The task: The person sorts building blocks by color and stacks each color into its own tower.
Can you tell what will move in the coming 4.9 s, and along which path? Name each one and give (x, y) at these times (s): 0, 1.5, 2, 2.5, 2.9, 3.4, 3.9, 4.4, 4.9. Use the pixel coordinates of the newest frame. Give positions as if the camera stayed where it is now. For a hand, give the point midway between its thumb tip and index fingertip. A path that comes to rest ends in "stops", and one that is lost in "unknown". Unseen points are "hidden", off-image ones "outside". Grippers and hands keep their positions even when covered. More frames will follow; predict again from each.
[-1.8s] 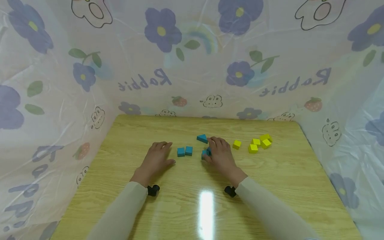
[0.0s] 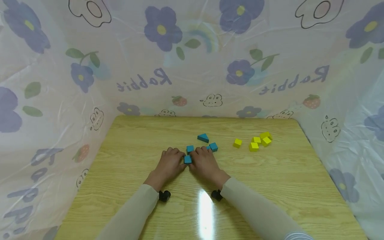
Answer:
blue cube: (190, 149) (190, 149) (190, 149) (192, 149) (196, 157) (196, 160) stops
right hand: (193, 160) (192, 161) (196, 148) (196, 150) (201, 158) (200, 161) (201, 161) (200, 161) (206, 152)

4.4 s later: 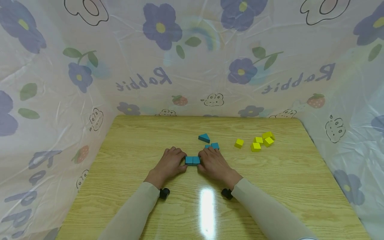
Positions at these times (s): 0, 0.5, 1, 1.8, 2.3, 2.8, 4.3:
blue cube: (208, 147) (208, 147) (208, 150) (203, 149) (190, 156) stops
right hand: (201, 162) (207, 153) (212, 149) (207, 150) (193, 157) (193, 158) (221, 147)

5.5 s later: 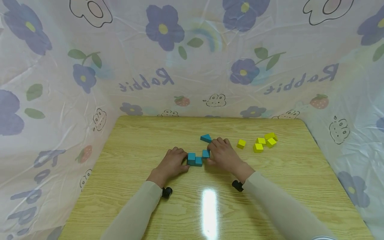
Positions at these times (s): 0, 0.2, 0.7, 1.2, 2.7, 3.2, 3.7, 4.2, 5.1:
blue cube: (206, 154) (202, 157) (199, 158) stops
blue triangular block: (206, 138) (206, 138) (206, 138) (206, 138) (204, 140) (205, 144) (205, 144) (204, 141) (194, 155)
right hand: (210, 156) (206, 158) (203, 160) (203, 160) (210, 140) (209, 144) (212, 145) (211, 142) (199, 156)

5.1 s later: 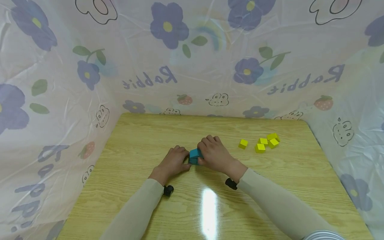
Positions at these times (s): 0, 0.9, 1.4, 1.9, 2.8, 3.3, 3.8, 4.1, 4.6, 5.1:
yellow cube: (244, 143) (244, 143) (244, 143) (244, 143) (244, 143) (244, 143) (244, 143) (244, 143) (244, 144) (234, 161)
right hand: (201, 155) (201, 156) (201, 156) (201, 156) (207, 151) (221, 151) (247, 147) (252, 145) (249, 147) (240, 161)

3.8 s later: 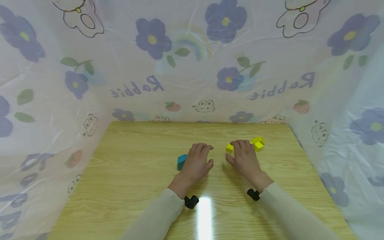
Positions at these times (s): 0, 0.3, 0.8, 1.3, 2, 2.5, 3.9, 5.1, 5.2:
yellow cube: (230, 148) (230, 148) (230, 148) (221, 163) stops
left hand: (214, 155) (223, 159) (223, 164) (219, 167) (218, 165) stops
right hand: (231, 150) (237, 148) (234, 150) (226, 163) (224, 165) (225, 165) (225, 165) (252, 152) (252, 152)

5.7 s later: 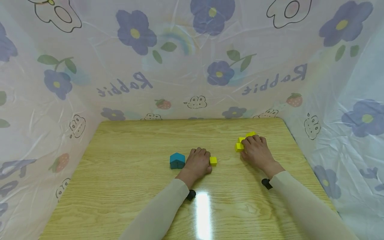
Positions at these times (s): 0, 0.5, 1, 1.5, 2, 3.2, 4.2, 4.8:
yellow cube: (239, 147) (238, 149) (223, 158) (221, 160) stops
right hand: (245, 149) (242, 150) (227, 158) (225, 160) (224, 160) (228, 154) (247, 142) (246, 145)

